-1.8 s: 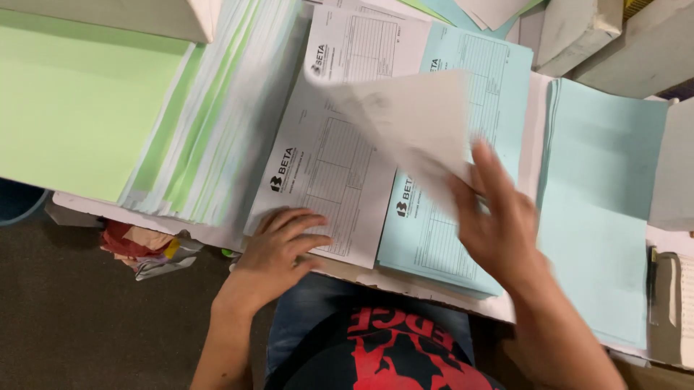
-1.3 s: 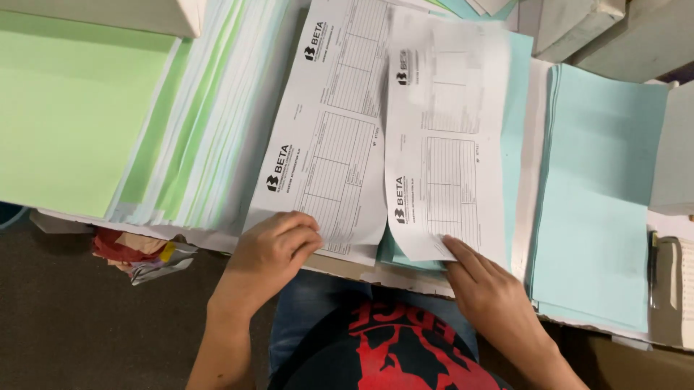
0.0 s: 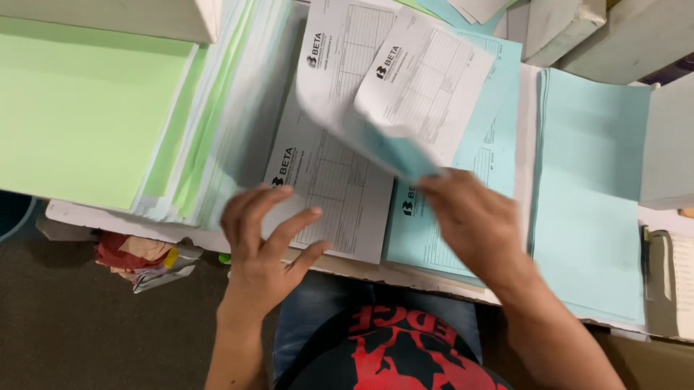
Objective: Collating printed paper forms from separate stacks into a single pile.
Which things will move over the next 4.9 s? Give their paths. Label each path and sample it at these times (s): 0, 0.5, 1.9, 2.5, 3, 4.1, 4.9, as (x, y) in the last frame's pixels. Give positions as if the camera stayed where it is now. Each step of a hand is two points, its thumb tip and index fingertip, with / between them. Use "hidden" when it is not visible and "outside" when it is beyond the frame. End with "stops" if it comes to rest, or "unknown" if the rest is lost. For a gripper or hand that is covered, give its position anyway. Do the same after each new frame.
bunch of white and blue printed forms: (407, 114) (462, 143) (383, 120) (374, 123) (426, 142) (370, 117) (443, 151)
left hand: (328, 242)/(315, 211) (323, 247)/(322, 242) (328, 235)/(321, 232) (321, 235)/(315, 212) (287, 236)/(304, 219) (325, 246)/(328, 232) (315, 244)/(320, 240)
right hand: (429, 192)/(426, 181) (452, 276)/(463, 268) (354, 251)/(360, 238) (448, 199)/(449, 179) (469, 272)/(478, 277) (356, 254)/(360, 236) (473, 266)/(472, 254)

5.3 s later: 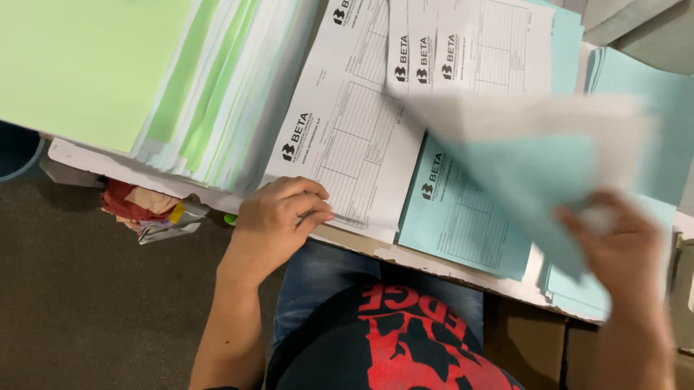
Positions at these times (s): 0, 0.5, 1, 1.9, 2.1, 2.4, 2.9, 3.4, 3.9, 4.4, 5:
bunch of white and blue printed forms: (510, 125) (423, 69) (469, 119) (568, 75) (610, 56) (380, 76) (477, 113) (480, 127) (501, 106) (461, 92) (394, 69)
left hand: (330, 214)/(321, 208) (341, 207)/(337, 202) (337, 225)/(337, 214) (339, 210)/(325, 202) (331, 208)/(330, 203) (339, 199)/(331, 186) (342, 224)/(341, 213) (343, 214)/(340, 209) (336, 214)/(332, 212) (340, 214)/(334, 212) (344, 222)/(339, 213)
right hand: (562, 215)/(573, 210) (376, 223)/(369, 183) (483, 269)/(508, 274) unknown

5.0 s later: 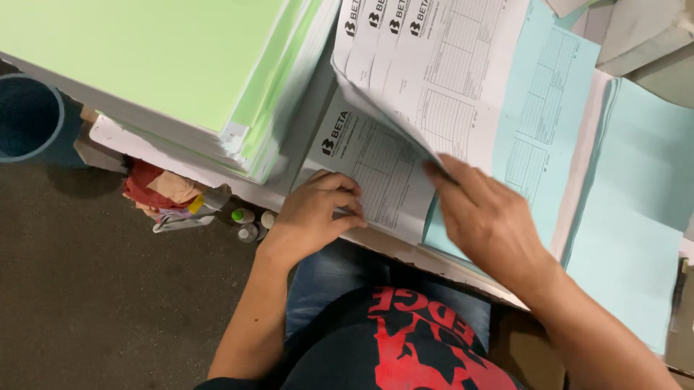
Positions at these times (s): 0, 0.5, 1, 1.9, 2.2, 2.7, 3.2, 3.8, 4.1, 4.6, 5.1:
bunch of white and blue printed forms: (428, 81) (416, 107) (446, 105) (503, 138) (509, 139) (508, 141) (624, 89) (470, 114) (509, 148) (518, 150) (523, 142)
left hand: (362, 224)/(356, 215) (376, 204)/(367, 183) (370, 218)/(359, 174) (346, 213)/(349, 204) (354, 215)/(349, 206) (355, 212)/(347, 208) (357, 217)/(351, 213) (355, 195)/(333, 151) (355, 196)/(349, 161) (363, 204)/(367, 188) (361, 203)/(364, 185)
right hand: (433, 201)/(433, 183) (398, 217)/(402, 208) (486, 157)/(497, 149) (494, 267)/(502, 269) (491, 262)/(491, 254) (502, 263)/(511, 254) (641, 200)/(645, 192) (535, 201)/(549, 209) (502, 278)/(502, 267) (491, 268)/(494, 263) (480, 260)/(487, 250)

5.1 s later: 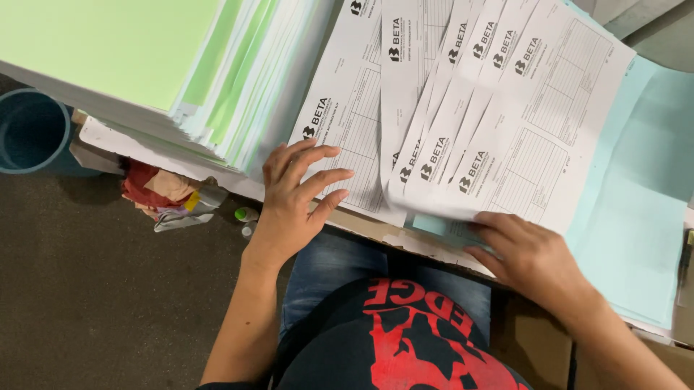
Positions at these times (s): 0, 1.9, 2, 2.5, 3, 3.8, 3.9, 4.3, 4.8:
bunch of white and blue printed forms: (510, 121) (623, 47) (591, 41) (540, 121) (534, 123) (537, 129) (541, 150) (546, 134) (536, 139)
left hand: (346, 193)/(348, 175) outside (457, 49)/outside (398, 148)/(361, 86) (364, 148)/(352, 129) (345, 152)/(293, 83) (357, 159)/(283, 78) (349, 141)/(328, 102) (344, 138)/(332, 111)

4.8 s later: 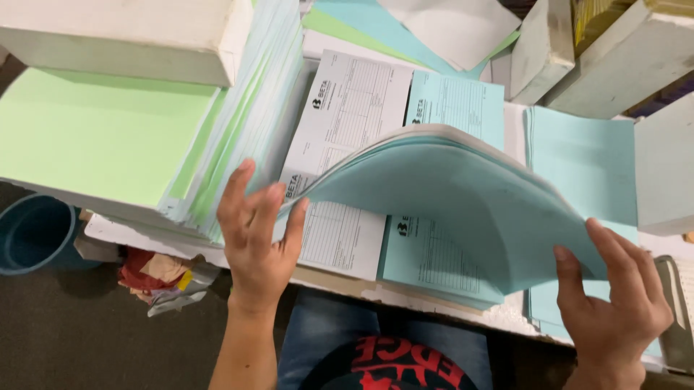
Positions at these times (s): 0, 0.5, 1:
bunch of white and blue printed forms: (450, 184) (446, 170) (450, 159)
left hand: (305, 200)/(280, 185) (297, 197)/(250, 174) (302, 194)/(286, 176)
right hand: (566, 249)/(604, 232) (596, 248)/(614, 233) (555, 236)/(569, 229)

